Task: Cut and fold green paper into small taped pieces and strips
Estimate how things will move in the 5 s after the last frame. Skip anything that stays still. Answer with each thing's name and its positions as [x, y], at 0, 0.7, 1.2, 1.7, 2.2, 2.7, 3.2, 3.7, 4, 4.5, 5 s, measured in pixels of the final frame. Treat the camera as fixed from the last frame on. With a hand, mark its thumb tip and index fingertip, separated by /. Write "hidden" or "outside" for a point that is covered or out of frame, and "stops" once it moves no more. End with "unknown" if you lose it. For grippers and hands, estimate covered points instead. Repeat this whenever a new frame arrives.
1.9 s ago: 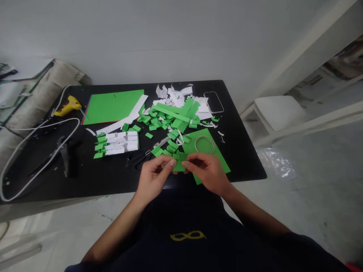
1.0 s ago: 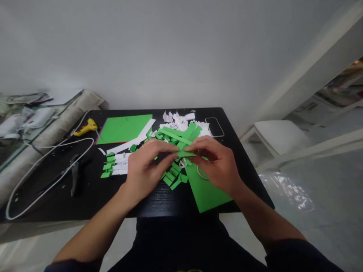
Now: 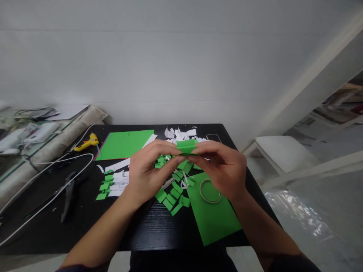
folded green paper strip: [187, 147] [185, 152] [183, 155] [185, 153] [189, 151] [189, 147] [194, 142] [193, 143] [193, 143] [186, 149] [183, 164]
black-handled scissors: [160, 188] [160, 188] [160, 188] [160, 188] [160, 188] [154, 199] [146, 190] [166, 190] [167, 190] [170, 183] [167, 193]
left hand: [182, 158]/[182, 156] [181, 154]/[181, 153] [187, 161]/[183, 154] [182, 162]/[177, 142] [141, 204]/[145, 198] [142, 209]/[138, 209] [145, 210]/[140, 203] [163, 199]/[148, 205] [163, 198]/[149, 206] [166, 192]/[154, 200] [161, 192]/[152, 198]
right hand: [187, 157]/[191, 155] [186, 155]/[188, 150] [186, 155]/[188, 156] [187, 149]/[190, 151] [192, 150]/[195, 147] [193, 152]/[194, 141] [197, 145]/[197, 135] [197, 146]/[200, 139] [197, 145]/[199, 140] [190, 153]/[193, 147] [188, 169]/[191, 162]

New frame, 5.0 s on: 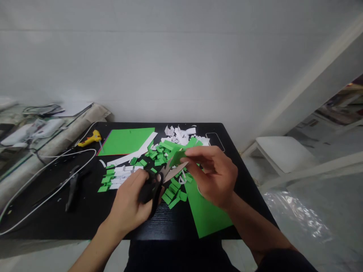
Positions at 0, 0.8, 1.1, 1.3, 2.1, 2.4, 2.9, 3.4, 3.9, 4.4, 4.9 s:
folded green paper strip: [178, 156] [176, 164] [177, 165] [176, 164] [175, 157] [180, 153] [188, 163] [190, 164] [193, 163] [197, 161] [196, 160]
black-handled scissors: [160, 178] [165, 177] [166, 178] [165, 177] [164, 175] [164, 166] [172, 154] [176, 144] [183, 149] [184, 152] [184, 154]
left hand: [159, 184]/[149, 189] [155, 186]/[148, 194] [156, 186]/[147, 195] [155, 186]/[148, 194] [156, 185]/[148, 197] [160, 183]/[153, 193] [170, 174]/[165, 183] [164, 161]/[168, 180] [174, 181]/[167, 180] [172, 184]/[169, 182] [173, 184]/[171, 181]
right hand: [182, 161]/[185, 154] [181, 168]/[184, 158] [181, 168]/[185, 158] [182, 167]/[184, 157] [181, 161]/[181, 153] [181, 155]/[183, 148] [190, 164]/[193, 161] [190, 165]/[193, 161] [193, 162]/[197, 161] [198, 160]/[201, 161] [198, 161]/[197, 161]

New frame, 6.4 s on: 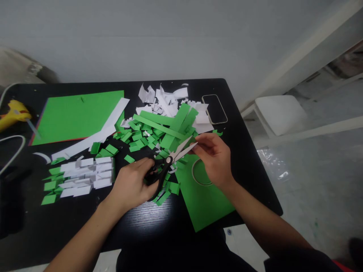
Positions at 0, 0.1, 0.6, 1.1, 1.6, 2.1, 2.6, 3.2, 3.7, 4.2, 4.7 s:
folded green paper strip: [189, 144] [190, 144] [189, 142] [189, 143] [189, 144] [189, 144] [186, 145] [185, 143] [186, 142] [193, 142] [197, 142]
black-handled scissors: [169, 160] [169, 160] [169, 159] [168, 158] [168, 158] [168, 159] [167, 160] [152, 149] [155, 153] [159, 151] [166, 155]
left hand: [156, 175]/[153, 176] [157, 174]/[152, 176] [156, 173]/[151, 177] [156, 172]/[150, 178] [155, 172]/[149, 179] [158, 173]/[150, 179] [155, 174]/[150, 179] [155, 164]/[146, 172] [158, 169]/[148, 174] [159, 167]/[145, 177] [156, 169]/[150, 171]
right hand: [190, 146]/[196, 140] [190, 146]/[196, 140] [190, 145]/[196, 141] [190, 145]/[195, 140] [190, 144]/[196, 140] [190, 145]/[195, 141] [189, 146]/[194, 142] [186, 151]/[192, 147] [190, 148]/[190, 147] [194, 148]/[192, 144] [197, 145]/[192, 142]

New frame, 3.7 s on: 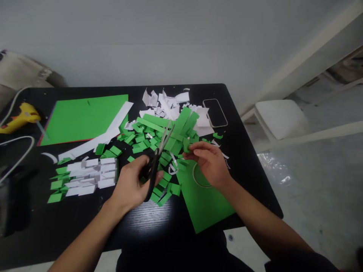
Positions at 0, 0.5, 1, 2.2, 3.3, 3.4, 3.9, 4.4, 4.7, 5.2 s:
folded green paper strip: [188, 144] [195, 144] [198, 144] [199, 138] [199, 136] [198, 136] [193, 141] [188, 146] stops
black-handled scissors: [157, 155] [162, 153] [167, 157] [168, 157] [161, 152] [162, 153] [165, 156] [170, 161] stops
left hand: [160, 171]/[150, 175] [161, 168]/[147, 178] [158, 170]/[152, 172] [153, 169]/[151, 164] [152, 165]/[147, 163] [154, 166]/[149, 166] [157, 170]/[151, 171] [157, 175]/[155, 170] stops
right hand: [192, 150]/[191, 149] [195, 150]/[193, 146] [198, 147]/[193, 145] [199, 140]/[194, 138] [200, 138]/[203, 138] [199, 139]/[202, 138] [192, 145]/[195, 146] [189, 152]/[190, 146] [188, 152]/[189, 148] [190, 148]/[191, 146]

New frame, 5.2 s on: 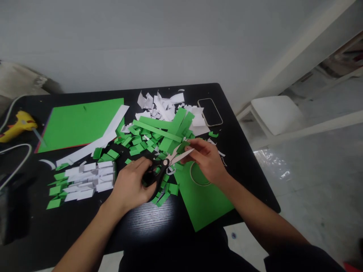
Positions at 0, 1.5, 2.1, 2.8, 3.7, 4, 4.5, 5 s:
folded green paper strip: [184, 146] [183, 145] [180, 148] [174, 154] [170, 183] [161, 196] [160, 202] [161, 203]
black-handled scissors: [166, 162] [160, 157] [146, 156] [100, 226] [99, 217] outside stops
left hand: [156, 175]/[153, 173] [153, 170]/[144, 180] [155, 169]/[151, 174] [86, 229]/[86, 220] [87, 222]/[83, 215] [132, 221]/[127, 188] [158, 216]/[148, 188] [156, 218]/[149, 198]
right hand: [185, 148]/[186, 146] [185, 146]/[186, 144] [183, 149]/[182, 140] [177, 157]/[176, 146] [170, 186]/[169, 169] [162, 201]/[160, 183] [167, 203]/[168, 190] [169, 201]/[170, 189]

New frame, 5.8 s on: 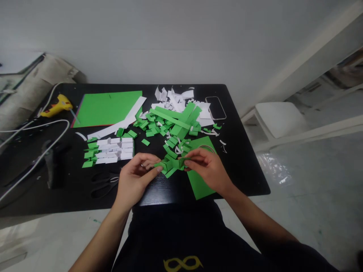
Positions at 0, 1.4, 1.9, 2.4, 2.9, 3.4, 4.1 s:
left hand: [162, 167]/[157, 160] [162, 164]/[158, 160] [167, 170]/[158, 161] [166, 165]/[158, 163] [172, 170]/[160, 168] [170, 167]/[164, 166] [165, 166]/[161, 166]
right hand: [183, 163]/[185, 159] [185, 162]/[185, 158] [181, 169]/[184, 158] [182, 165]/[190, 158] [183, 165]/[194, 161] [179, 171]/[182, 158] [178, 173]/[178, 166]

